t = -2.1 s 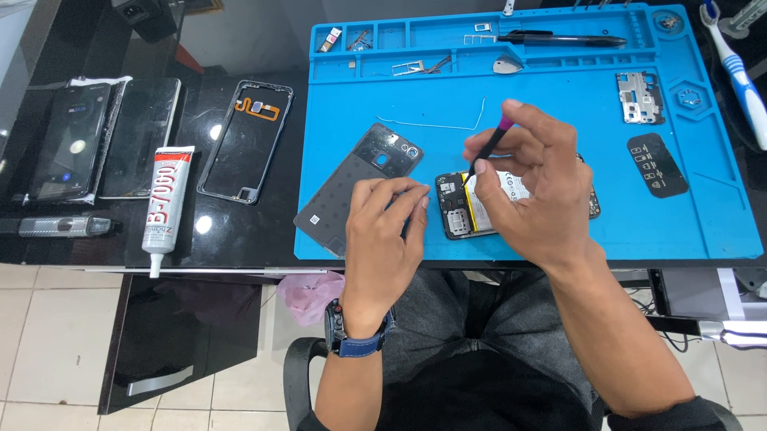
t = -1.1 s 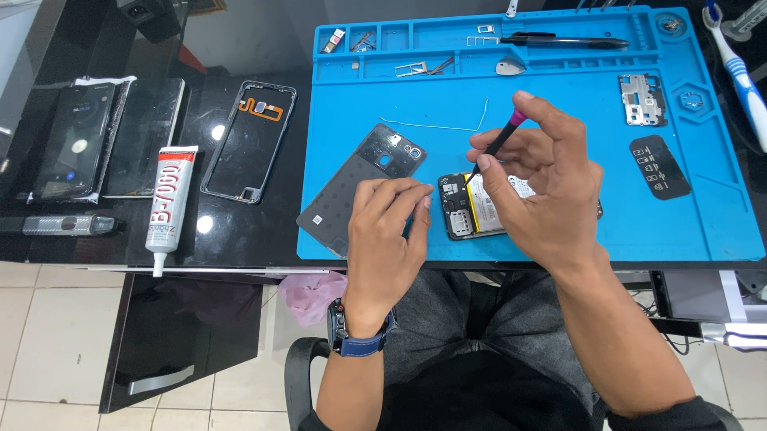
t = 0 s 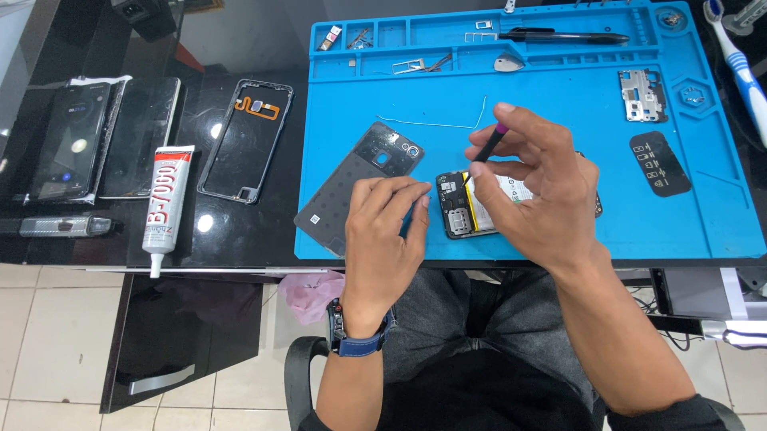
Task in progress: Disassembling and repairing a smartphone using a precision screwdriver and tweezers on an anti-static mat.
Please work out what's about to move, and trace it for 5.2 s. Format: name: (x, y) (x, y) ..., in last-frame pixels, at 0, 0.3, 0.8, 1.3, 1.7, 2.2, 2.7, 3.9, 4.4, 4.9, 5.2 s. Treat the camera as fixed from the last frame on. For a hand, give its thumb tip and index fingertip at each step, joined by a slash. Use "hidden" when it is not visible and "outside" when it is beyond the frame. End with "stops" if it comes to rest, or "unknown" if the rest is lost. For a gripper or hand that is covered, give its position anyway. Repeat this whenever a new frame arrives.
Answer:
black precision screwdriver with pink cap: (488, 148) (486, 147) (480, 145) (485, 142) (490, 144) (556, 147) (640, 169) (624, 180) stops
left hand: (424, 199)/(429, 184) (426, 199)/(429, 184) (424, 198)/(429, 185) (424, 199)/(429, 185) (425, 200)/(429, 184) (462, 233)/(447, 180) (471, 244)/(453, 176) (475, 260)/(461, 178) (474, 260)/(459, 178) stops
right hand: (471, 168)/(503, 112) (483, 163)/(501, 107) (467, 164)/(493, 105) (475, 167)/(497, 106) (481, 166)/(509, 103) (531, 161)/(616, 107) (622, 166)/(639, 145) unknown

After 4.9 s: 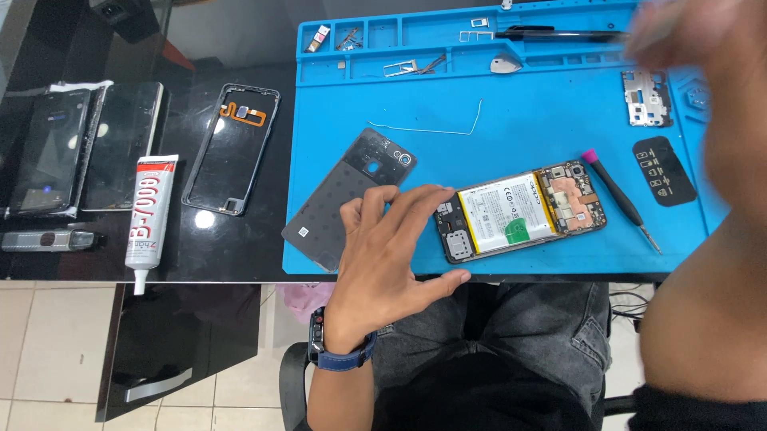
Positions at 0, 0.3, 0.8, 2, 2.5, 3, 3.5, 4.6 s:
metal tweezers with yellow markings: hidden (608, 241) (589, 273) (575, 325) (531, 341) (566, 334) (537, 308) (713, 244)
small black and silver loudspeaker module: (453, 235) (453, 235) (453, 235) (453, 235) (453, 235) (446, 219) (402, 208) (293, 217)
left hand: (472, 273)/(452, 194) (471, 273)/(454, 194) (471, 272)/(455, 195) (467, 267)/(454, 197) (466, 260)/(454, 197) (450, 235)/(455, 199) (405, 220)/(410, 187) (313, 233)/(299, 207)
right hand: (663, 81)/(614, 88) (522, 244)/(540, 236) (505, 269)/(523, 258) (498, 280)/(522, 285) (474, 290)/(491, 293) (512, 300)/(537, 295) (494, 274)/(505, 252) (672, 232)/(672, 217)

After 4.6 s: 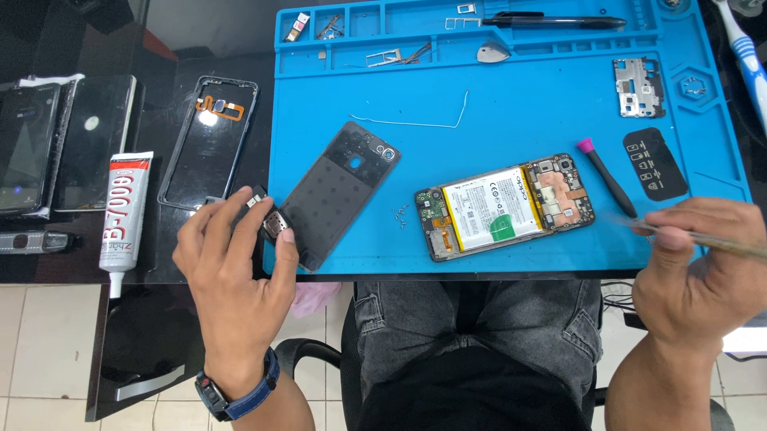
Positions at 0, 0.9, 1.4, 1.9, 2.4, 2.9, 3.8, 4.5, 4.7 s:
metal tweezers with yellow markings: (701, 239) (677, 225) (699, 256) (545, 287) (572, 293) (557, 289) (522, 300) stops
thin white antenna cable: (422, 125) (370, 113) (412, 171) (475, 260) (495, 272) (483, 263) (471, 271) stops
left hand: (290, 233)/(274, 206) (475, 108)/(457, 110) (490, 213)/(483, 208) (447, 253)/(450, 249) (473, 283)/(457, 262) (471, 267)/(464, 259) (458, 269)/(455, 266) (457, 271)/(454, 266) (448, 273)/(450, 268)
right hand: (660, 227)/(660, 211) (641, 179)/(662, 159) (595, 260)/(645, 214) (508, 261)/(496, 249) (535, 272)/(521, 255) (516, 270)/(501, 251) (479, 278)/(486, 266) stops

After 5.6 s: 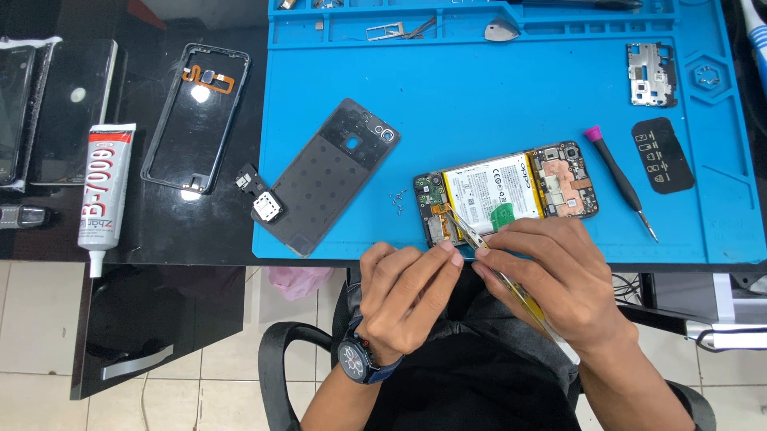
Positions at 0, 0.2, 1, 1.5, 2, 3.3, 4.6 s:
metal tweezers with yellow markings: (513, 286) (514, 287) (514, 285) (514, 285) (516, 287) (531, 292) (556, 160)
thin white antenna cable: (469, 259) (469, 257) (471, 258) (470, 255) (471, 257) (481, 249) (494, 239)
left hand: (451, 258)/(458, 256) (451, 257)/(458, 253) (453, 260)/(461, 253) (454, 254)/(460, 252) (453, 258)/(459, 254) (463, 251)/(464, 242) (466, 243)/(462, 236)
right hand: (475, 275)/(484, 256) (474, 274)/(485, 256) (476, 271)/(486, 255) (477, 274)/(485, 255) (477, 274)/(488, 257) (486, 271)/(500, 256) (479, 184)/(477, 183)

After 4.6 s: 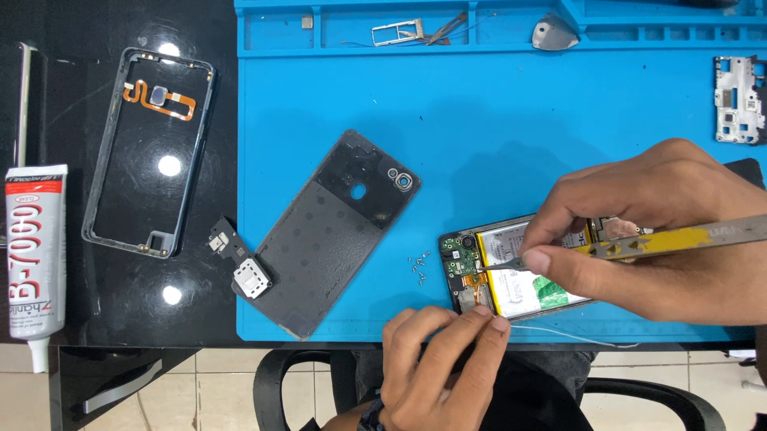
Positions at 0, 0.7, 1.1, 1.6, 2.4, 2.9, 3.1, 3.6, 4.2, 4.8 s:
metal tweezers with yellow markings: (641, 245) (647, 251) (649, 261) (653, 262) (653, 268) (653, 269) (651, 267) (686, 322) outside outside
thin white antenna cable: (545, 330) (545, 331) (546, 333) (541, 336) (536, 320) (535, 317) (535, 317) (556, 325) (558, 328) (656, 341)
left hand: (505, 328)/(503, 323) (505, 335)/(503, 327) (505, 329)/(501, 325) (507, 333)/(500, 325) (508, 334)/(502, 327) (512, 343)/(502, 317) (511, 341)/(502, 315) (504, 363)/(485, 325) (494, 345)/(488, 320) (608, 341)/(625, 336)
right hand: (530, 263)/(522, 253) (535, 265)/(535, 261) (534, 271)/(534, 264) (535, 271)/(533, 268) (538, 280)/(526, 267) (540, 278)/(514, 261) (539, 276)/(511, 258) (630, 351)/(594, 279) (636, 391)/(633, 366) (716, 358)/(734, 356)

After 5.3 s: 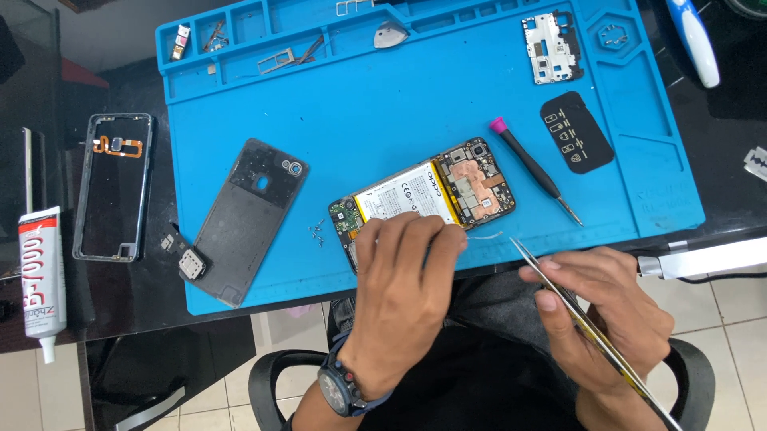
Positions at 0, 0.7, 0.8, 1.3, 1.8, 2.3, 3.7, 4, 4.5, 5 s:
metal tweezers with yellow markings: (593, 332) (600, 312) (595, 307) (586, 304) (586, 304) (598, 299) (594, 304) stops
thin white antenna cable: (479, 237) (495, 217) (497, 216) (495, 213) hidden hidden hidden hidden hidden hidden
left hand: (455, 239)/(456, 239) (461, 224)/(474, 218) (461, 224)/(476, 216) (458, 224)/(480, 212) (483, 211)/(491, 210) (484, 220)/(495, 208) (495, 226)/(500, 209) (495, 226)/(498, 211) (477, 223)/(494, 213) (476, 226)/(493, 211)
right hand: (540, 286)/(544, 269) (544, 252)/(553, 246) (539, 249)/(548, 242) (526, 246)/(533, 240) (529, 245)/(535, 240) (541, 245)/(546, 238) (534, 247)/(541, 240) stops

